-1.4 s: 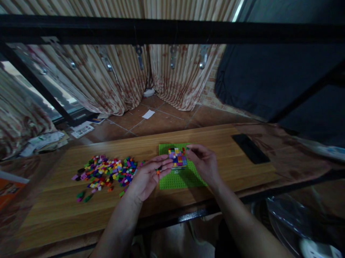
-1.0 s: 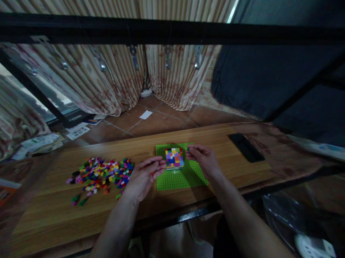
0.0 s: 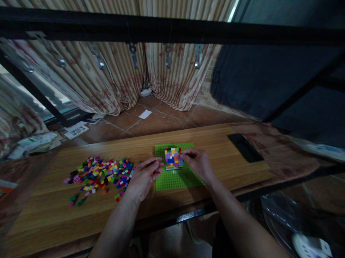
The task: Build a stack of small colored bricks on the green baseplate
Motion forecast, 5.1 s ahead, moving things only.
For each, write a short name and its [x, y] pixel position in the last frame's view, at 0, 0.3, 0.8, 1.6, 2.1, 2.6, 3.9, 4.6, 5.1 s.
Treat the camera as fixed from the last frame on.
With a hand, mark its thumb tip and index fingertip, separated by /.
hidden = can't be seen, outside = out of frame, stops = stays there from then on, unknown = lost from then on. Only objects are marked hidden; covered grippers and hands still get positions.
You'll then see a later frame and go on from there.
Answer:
small purple brick: hidden hidden hidden hidden [164, 162] [165, 163] [174, 155] hidden hidden
small orange brick: hidden hidden hidden hidden hidden hidden hidden [154, 169] [163, 163]
left hand: [163, 162]/[162, 159] [163, 162]/[162, 160] [164, 163]/[163, 160] [165, 161]/[166, 166] [166, 161]/[166, 166] [167, 161]/[167, 169] [166, 163]/[165, 165] [139, 149]/[156, 151] [156, 156]/[162, 157]
right hand: [180, 155]/[180, 155] [180, 152]/[182, 154] [180, 153]/[182, 154] [160, 170]/[158, 167] [168, 165]/[160, 164] [170, 164]/[165, 164] [174, 156]/[177, 150] [171, 160]/[168, 157] [163, 166]/[159, 166]

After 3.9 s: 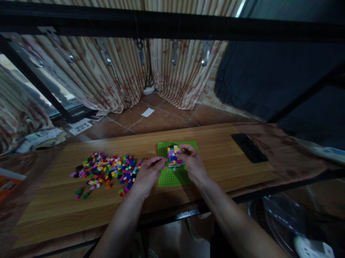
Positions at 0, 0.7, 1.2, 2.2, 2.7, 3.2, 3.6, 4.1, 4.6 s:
small orange brick: hidden [157, 165] [166, 160] [184, 148] [190, 148] [190, 145] [183, 151] [178, 153] hidden
left hand: [169, 160]/[169, 162] [143, 146]/[160, 148] [160, 153]/[165, 154] [161, 158]/[160, 160] [163, 159]/[161, 161] [163, 159]/[162, 161] stops
right hand: [177, 153]/[180, 148] [175, 157]/[172, 154] [166, 163]/[162, 163] [188, 149]/[186, 147] [192, 148]/[191, 145] [192, 148]/[191, 144] [183, 154]/[180, 153] [181, 155]/[176, 156] [186, 148]/[186, 147]

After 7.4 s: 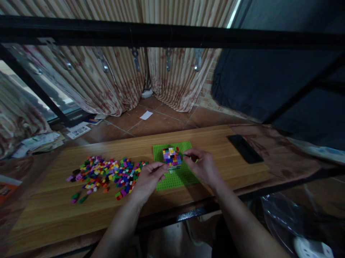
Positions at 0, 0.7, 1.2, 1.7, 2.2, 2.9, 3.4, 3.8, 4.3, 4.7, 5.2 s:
small green brick: [183, 156] [178, 154] [176, 154] [175, 155] hidden hidden hidden hidden hidden hidden hidden
small lime green brick: hidden hidden hidden hidden hidden hidden hidden hidden [138, 176] [136, 172] [173, 148]
left hand: [170, 165]/[170, 170] [168, 166]/[168, 169] [167, 166]/[168, 170] [168, 167]/[168, 170] [144, 159]/[145, 161] [119, 202]/[118, 197] [124, 194]/[127, 187] [120, 193]/[123, 190] [119, 191]/[122, 189] [121, 183]/[124, 183] [135, 177]/[134, 176]
right hand: [185, 157]/[182, 158] [180, 156]/[178, 156] [177, 156]/[177, 155] [175, 155]/[176, 154] [176, 157]/[174, 156] [139, 193]/[137, 178] [139, 193]/[132, 183] [144, 186]/[135, 181] [139, 180]/[137, 180] [138, 177]/[136, 177] [174, 150]/[173, 148]

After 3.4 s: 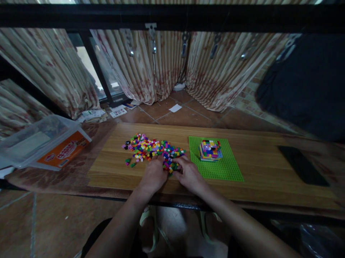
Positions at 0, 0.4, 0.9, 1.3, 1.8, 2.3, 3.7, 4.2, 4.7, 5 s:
small lime green brick: hidden hidden [177, 158] [177, 154] [221, 140] [225, 143] [218, 145] hidden hidden hidden
left hand: [164, 170]/[166, 164] [160, 168]/[162, 166] [160, 166]/[162, 165] [163, 159]/[165, 160] [176, 158]/[173, 157] [174, 157]/[172, 157] [175, 158]/[175, 160] [187, 154]/[186, 156] [202, 158]/[201, 155] [205, 156]/[204, 155]
right hand: [176, 172]/[171, 162] [181, 168]/[174, 161] [177, 162]/[175, 161] [179, 158]/[176, 158] [223, 142]/[220, 140] [225, 148]/[222, 142] [219, 145]/[218, 146] [227, 140]/[223, 143] [203, 156]/[200, 153] [207, 155]/[203, 153]

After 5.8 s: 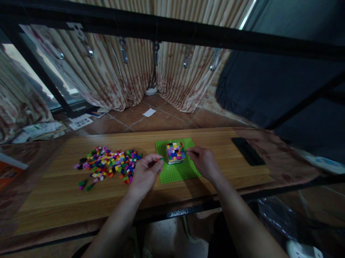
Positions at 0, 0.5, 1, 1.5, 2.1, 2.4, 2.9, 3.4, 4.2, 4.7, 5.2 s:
small green brick: hidden hidden hidden hidden [164, 162] [165, 162] [168, 162] [179, 151] [181, 152] [178, 151] [178, 151]
right hand: [188, 152]/[184, 154] [184, 151]/[184, 154] [183, 150]/[185, 155] [184, 151]/[185, 155] [181, 150]/[184, 155] [187, 147]/[189, 153] [168, 164]/[167, 165] [180, 153]/[178, 154] [183, 152]/[180, 153] [182, 153]/[178, 150] [180, 152]/[177, 151]

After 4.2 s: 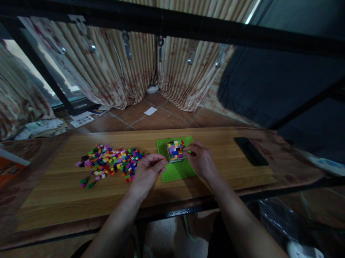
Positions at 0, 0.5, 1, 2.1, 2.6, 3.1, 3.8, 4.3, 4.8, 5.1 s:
small orange brick: [166, 162] [166, 161] [166, 162] [162, 160] [167, 161] [175, 158] [189, 150] [183, 148] stops
left hand: [169, 161]/[166, 160] [168, 160]/[165, 160] [167, 160]/[165, 160] [166, 160]/[163, 160] [169, 160]/[166, 160] [177, 160]/[175, 158] [181, 157]/[179, 156] [180, 162]/[179, 153] [181, 165]/[180, 152] [181, 165]/[180, 152]
right hand: [185, 151]/[182, 152] [185, 152]/[180, 149] [183, 151]/[180, 150] [182, 158]/[181, 150] [182, 158]/[180, 150] [188, 157]/[183, 152] [191, 152]/[187, 152] [186, 150]/[181, 151] stops

